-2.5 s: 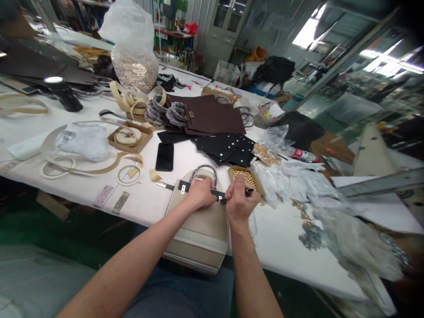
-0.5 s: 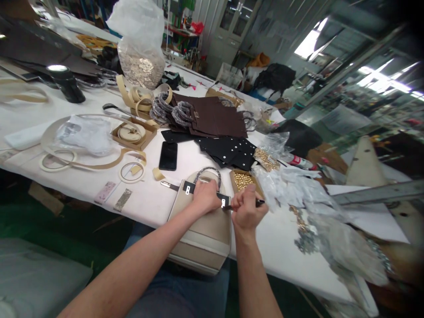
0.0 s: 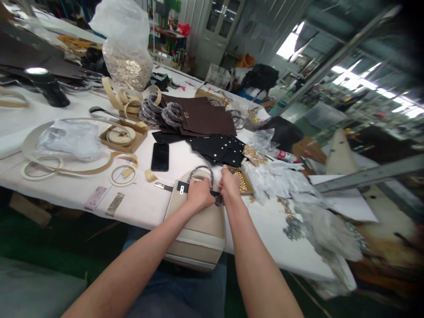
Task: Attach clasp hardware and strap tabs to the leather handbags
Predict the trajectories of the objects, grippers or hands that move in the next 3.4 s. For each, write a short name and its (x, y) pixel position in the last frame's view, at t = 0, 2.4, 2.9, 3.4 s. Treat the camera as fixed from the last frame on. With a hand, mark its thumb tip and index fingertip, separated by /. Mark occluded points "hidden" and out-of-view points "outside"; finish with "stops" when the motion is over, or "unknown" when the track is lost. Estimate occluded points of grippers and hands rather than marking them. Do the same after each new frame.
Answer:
black adjustable wrench: hidden (231, 195) (266, 203) hidden

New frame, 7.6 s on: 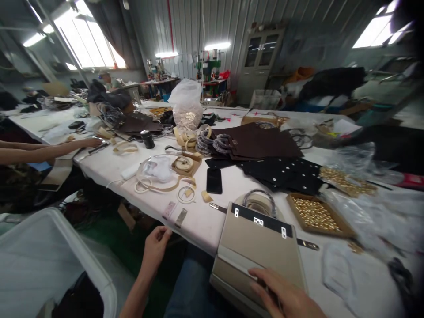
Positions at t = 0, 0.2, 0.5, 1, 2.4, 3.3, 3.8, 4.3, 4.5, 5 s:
long beige tape strip: (156, 189) (156, 189) (156, 189) (156, 189) (156, 189) (155, 186) (143, 171) (164, 209) (155, 218) (161, 214)
small tan tape scrap: (207, 196) (207, 196) (207, 196) (207, 196) (158, 241) (154, 252) hidden hidden hidden hidden
left hand: (172, 229)/(170, 232) (166, 231)/(166, 234) (160, 239)/(160, 242) (160, 234)/(161, 237) (137, 235)/(140, 238) (167, 191)/(167, 190) (146, 183)/(149, 181) (181, 209)/(186, 195) (197, 227)/(202, 206) (202, 223)/(198, 231)

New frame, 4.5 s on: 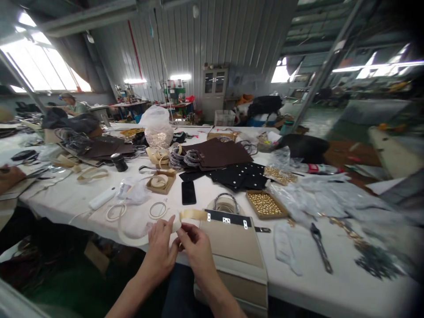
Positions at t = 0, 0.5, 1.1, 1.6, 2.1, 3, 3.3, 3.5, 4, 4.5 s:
long beige tape strip: (132, 241) (139, 234) (135, 236) (145, 240) (158, 219) stops
left hand: (174, 238)/(177, 217) (177, 231)/(174, 240) (185, 231)/(181, 242) (203, 228)/(201, 240) (222, 213)/(215, 218) (223, 216)/(215, 219) stops
right hand: (178, 228)/(178, 226) (201, 243)/(208, 234) (189, 232)/(189, 228) (202, 228)/(193, 246) (241, 231)/(239, 237) (236, 219)/(235, 223) (236, 220)/(236, 224) (236, 221)/(236, 224) (235, 220)/(236, 222) (229, 219)/(232, 223)

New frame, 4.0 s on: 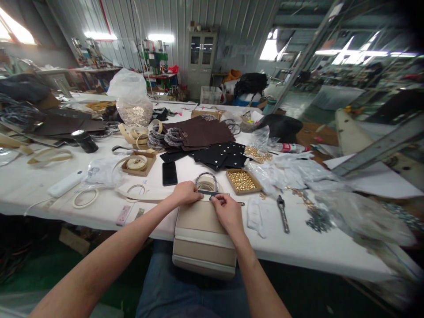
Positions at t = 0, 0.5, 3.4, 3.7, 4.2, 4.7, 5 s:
long beige tape strip: (136, 200) (135, 200) (133, 210) (137, 213) (111, 185) (119, 232) (114, 239)
left hand: (203, 196)/(196, 198) (203, 196)/(195, 197) (195, 194)/(190, 196) (200, 193)/(193, 198) (167, 181)/(158, 194) (181, 211)/(175, 221) (178, 212)/(169, 226)
right hand: (214, 197)/(215, 199) (209, 196)/(212, 199) (203, 197)/(203, 198) (203, 198)/(202, 198) (208, 201)/(206, 192) (206, 208)/(205, 197) (202, 211)/(201, 203)

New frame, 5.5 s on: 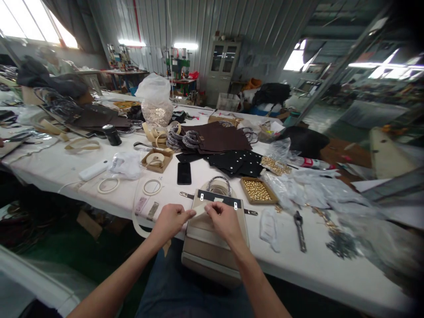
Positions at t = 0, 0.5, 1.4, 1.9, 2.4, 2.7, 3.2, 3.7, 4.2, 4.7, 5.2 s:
long beige tape strip: (137, 226) (140, 221) (141, 222) (140, 223) (145, 207) (125, 210) (161, 223) (170, 229) (172, 220) (172, 207) (171, 207)
left hand: (194, 209)/(183, 221) (193, 199)/(188, 210) (195, 202)/(188, 212) (195, 202)/(187, 212) (190, 197)/(182, 213) (159, 199)/(156, 216) (221, 222)/(218, 230) (235, 224)/(234, 238) (240, 217)/(235, 230) (241, 214)/(233, 230) (240, 213)/(233, 229)
right hand: (207, 205)/(207, 210) (205, 193)/(205, 196) (204, 193)/(207, 192) (201, 197)/(200, 197) unknown

